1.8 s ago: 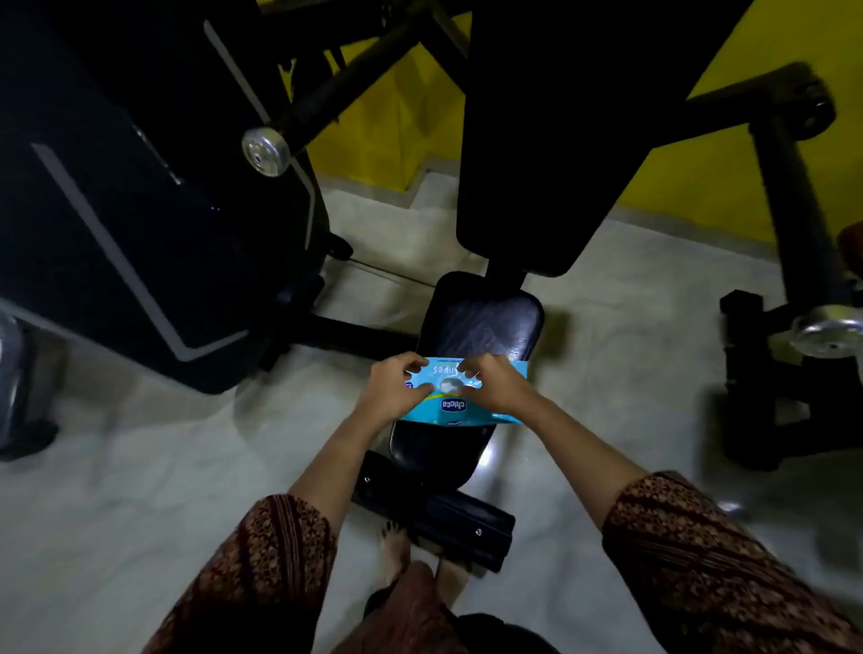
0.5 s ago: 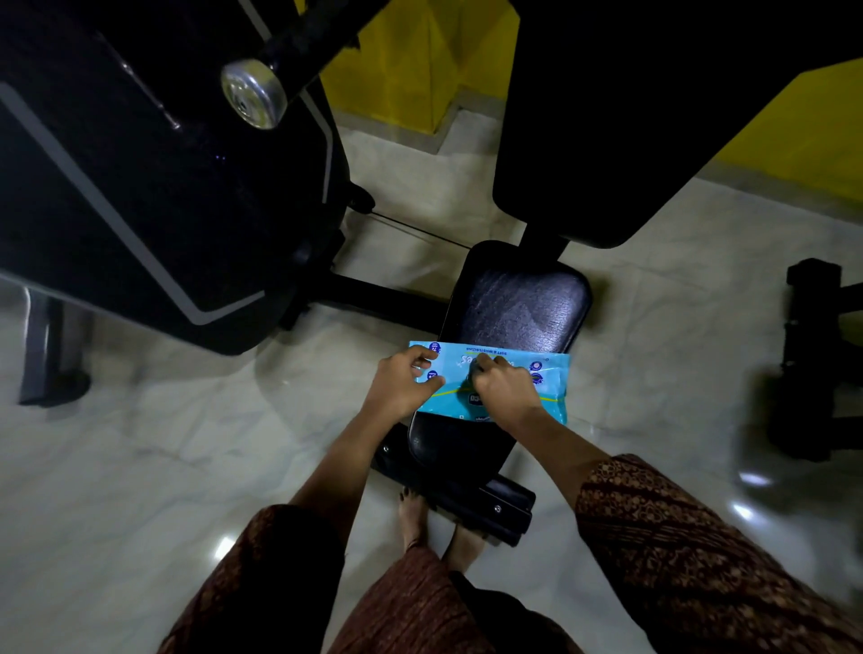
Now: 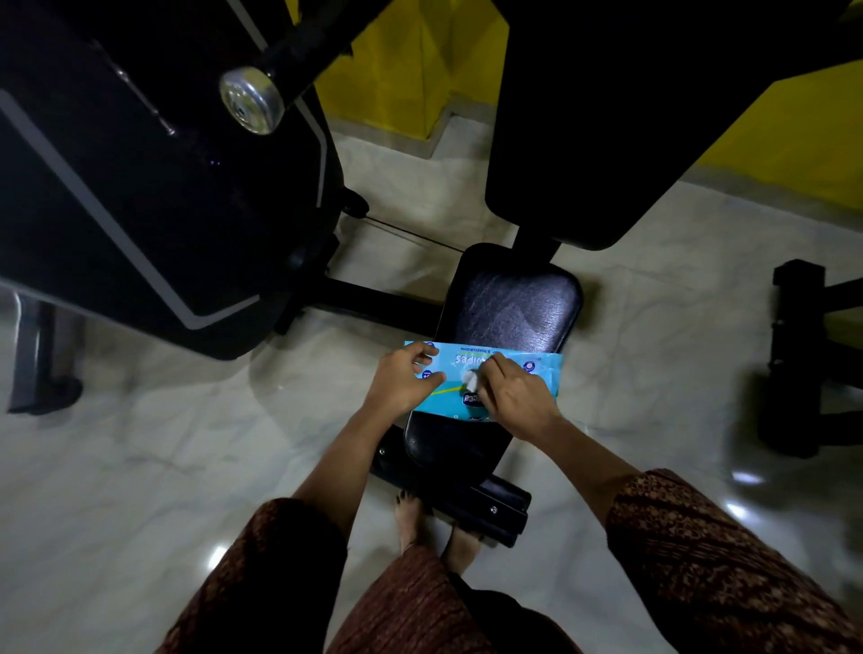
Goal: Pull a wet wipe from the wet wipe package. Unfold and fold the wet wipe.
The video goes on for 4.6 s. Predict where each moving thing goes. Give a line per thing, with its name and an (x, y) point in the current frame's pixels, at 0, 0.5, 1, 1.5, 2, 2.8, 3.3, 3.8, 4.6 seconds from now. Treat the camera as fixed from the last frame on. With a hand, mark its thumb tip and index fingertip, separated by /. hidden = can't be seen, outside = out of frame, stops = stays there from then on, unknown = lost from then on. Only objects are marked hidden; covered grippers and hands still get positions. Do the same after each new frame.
white wet wipe: (471, 382) (470, 384) (473, 358) (492, 335) (605, 416) outside outside outside outside
left hand: (439, 374)/(432, 352) (442, 375)/(435, 353) (443, 370)/(439, 347) (447, 366)/(439, 336) (527, 451)/(522, 398) outside outside outside outside
right hand: (476, 387)/(487, 386) (469, 411)/(482, 386) (490, 350)/(498, 353) (518, 332)/(521, 324) (655, 422)/(660, 401) outside outside outside outside

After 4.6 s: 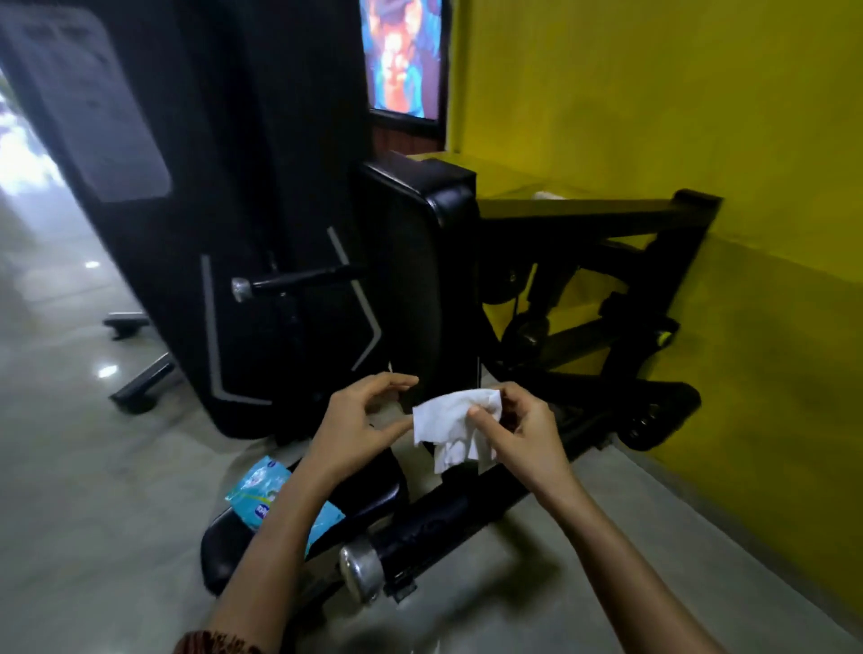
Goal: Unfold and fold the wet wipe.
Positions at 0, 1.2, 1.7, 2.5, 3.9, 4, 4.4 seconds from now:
white wet wipe: (456, 425) (435, 450) (439, 446) (453, 441) (464, 442) (471, 450) (460, 442)
left hand: (427, 418)/(423, 382) (408, 387)/(409, 404) (414, 409)/(418, 407) (436, 441)/(426, 419) (456, 430)/(456, 422) (459, 438)/(458, 427) (437, 409)/(461, 422)
right hand: (471, 410)/(473, 409) (463, 420)/(459, 414) (470, 420)/(458, 418) (472, 431)/(467, 406) (487, 432)/(474, 392) (484, 440)/(475, 396) (450, 470)/(446, 440)

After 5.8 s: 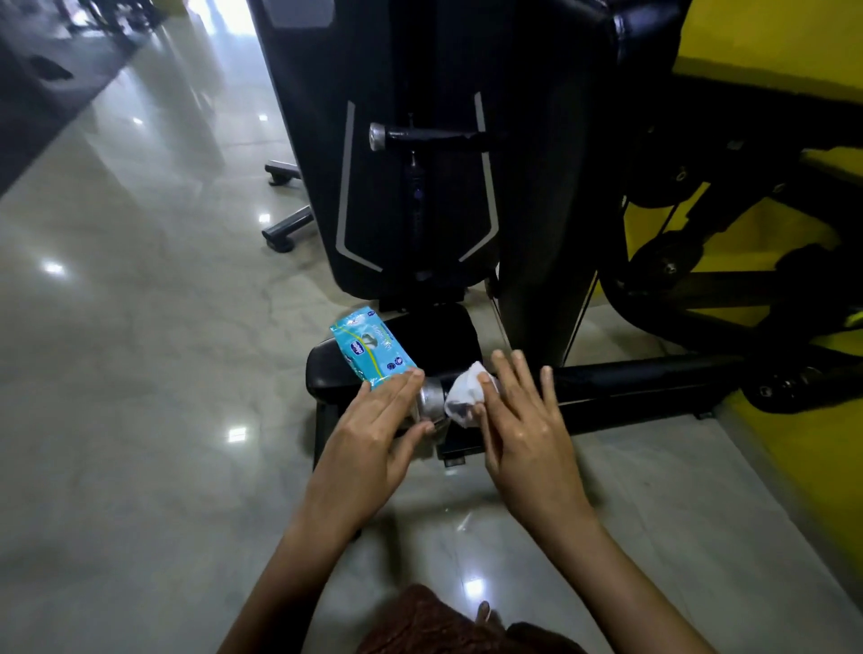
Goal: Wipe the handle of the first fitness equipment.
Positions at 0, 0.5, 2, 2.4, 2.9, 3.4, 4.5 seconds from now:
white wet wipe: (469, 395) (483, 387) hidden (630, 376) (692, 361) (686, 355) (723, 354)
left hand: (427, 416)/(417, 368) (426, 416)/(418, 369) (509, 402)/(499, 374) (544, 394)/(531, 366) (611, 389)/(589, 361) (628, 387)/(605, 361) (628, 392)/(607, 362)
right hand: (485, 397)/(484, 372) (499, 383)/(495, 365) (660, 388)/(624, 355) (675, 400)/(635, 356) (734, 404)/(700, 349) (702, 405)/(712, 360) (712, 429)/(705, 376)

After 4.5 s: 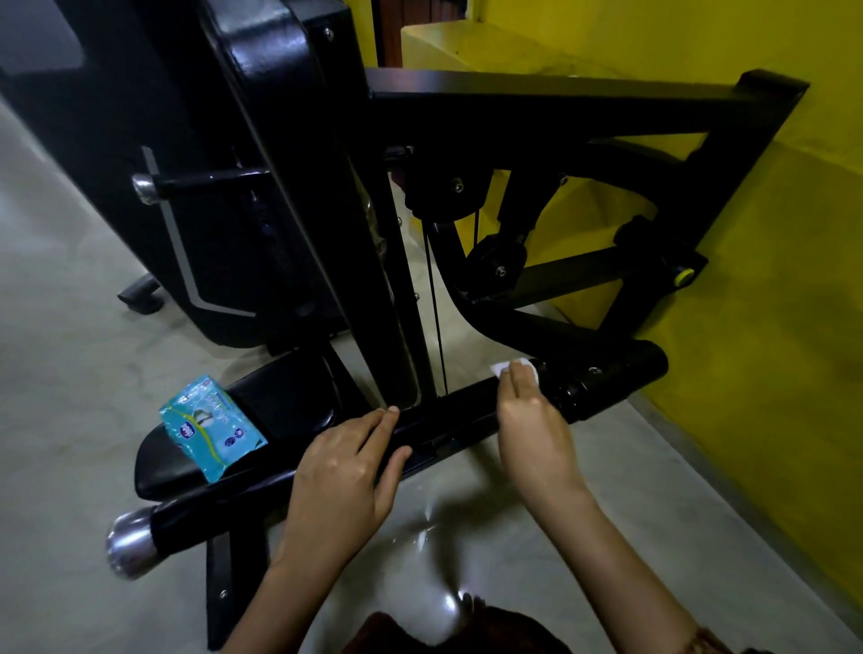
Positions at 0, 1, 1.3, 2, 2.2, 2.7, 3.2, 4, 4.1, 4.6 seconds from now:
white wet wipe: (514, 371) (490, 374) (446, 401) (516, 373) (425, 406) (400, 413) (408, 410) (350, 462) (340, 434) (149, 486)
left hand: (403, 449)/(390, 414) (400, 450)/(388, 412) (399, 448)/(387, 414) (398, 449)/(388, 413) (398, 450)/(387, 413) (387, 457)/(380, 421) (370, 463)/(362, 428) (199, 521)/(190, 484) (158, 540)/(155, 499) (109, 586)/(110, 514)
right hand: (515, 455)/(502, 398) (516, 433)/(500, 373) (494, 442)/(463, 382) (510, 433)/(506, 400) (462, 453)/(431, 413) (419, 467)/(389, 408) (428, 495)/(405, 430) (371, 466)/(345, 402) (366, 478)/(340, 412) (178, 532)/(161, 477)

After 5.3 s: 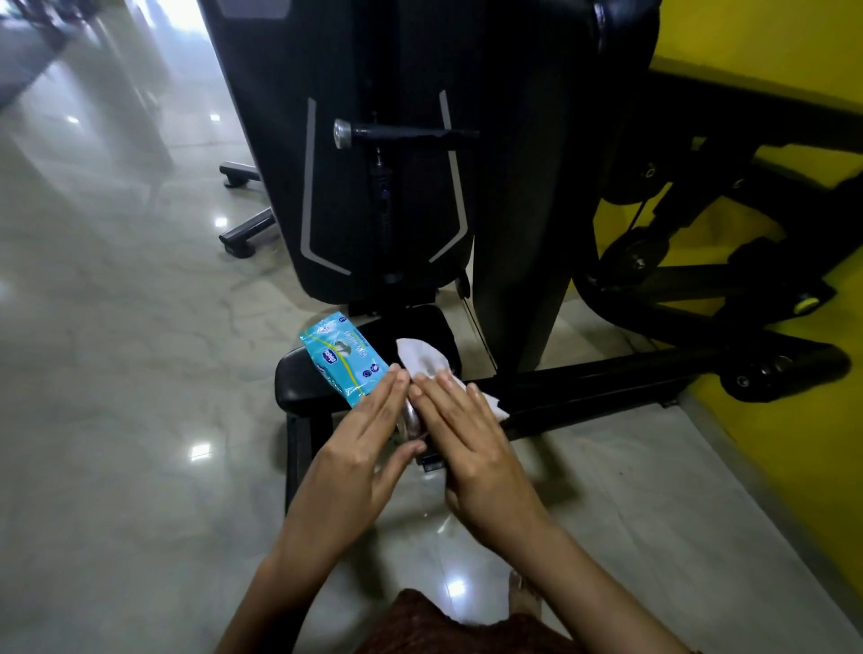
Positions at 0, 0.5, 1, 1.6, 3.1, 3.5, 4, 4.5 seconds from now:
white wet wipe: (434, 369) (451, 376) (472, 406) (483, 394) (547, 384) (497, 379) (532, 368) (590, 367)
left hand: (424, 438)/(403, 370) (423, 434)/(414, 377) (423, 435)/(415, 377) (424, 434)/(414, 375) (437, 429)/(429, 387) (461, 417)/(447, 385) (515, 406)/(497, 374) (585, 394)/(560, 365)
right hand: (450, 438)/(419, 378) (485, 469)/(441, 402) (487, 383)/(500, 370) (517, 419)/(489, 393) (578, 412)/(559, 389) (530, 406)/(509, 382) (550, 397)/(531, 373) (633, 388)/(595, 365)

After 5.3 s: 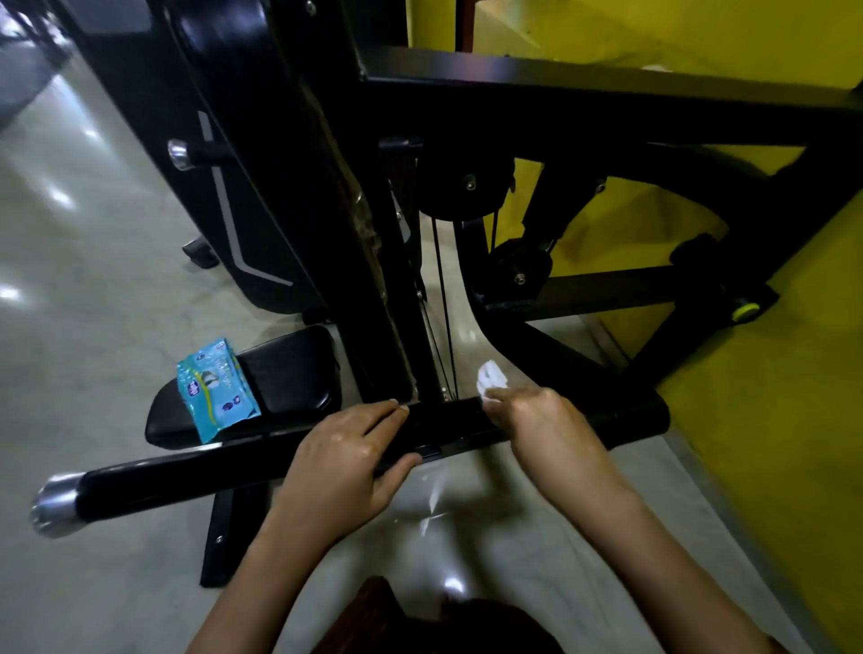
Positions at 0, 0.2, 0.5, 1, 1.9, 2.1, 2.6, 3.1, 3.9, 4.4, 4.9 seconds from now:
white wet wipe: (492, 380) (496, 363) (451, 433) (375, 422) (81, 464) (41, 491) (188, 478) (191, 509) (229, 492) (401, 439) (490, 425)
left hand: (416, 452)/(400, 414) (418, 453)/(406, 415) (400, 450)/(386, 418) (340, 463)/(334, 425) (21, 541)/(37, 482) outside/(14, 487) (51, 531)/(76, 470) (45, 530)/(69, 471) (97, 527)/(122, 473) (215, 499)/(242, 450) (301, 475)/(324, 439)
right hand: (506, 417)/(495, 417) (503, 411)/(480, 393) (461, 512)/(433, 441) (389, 470)/(366, 432) (65, 491)/(76, 474) (14, 532)/(40, 507) (177, 526)/(156, 491) (187, 550)/(198, 522) (248, 526)/(227, 497) (408, 468)/(403, 436) (502, 471)/(486, 421)

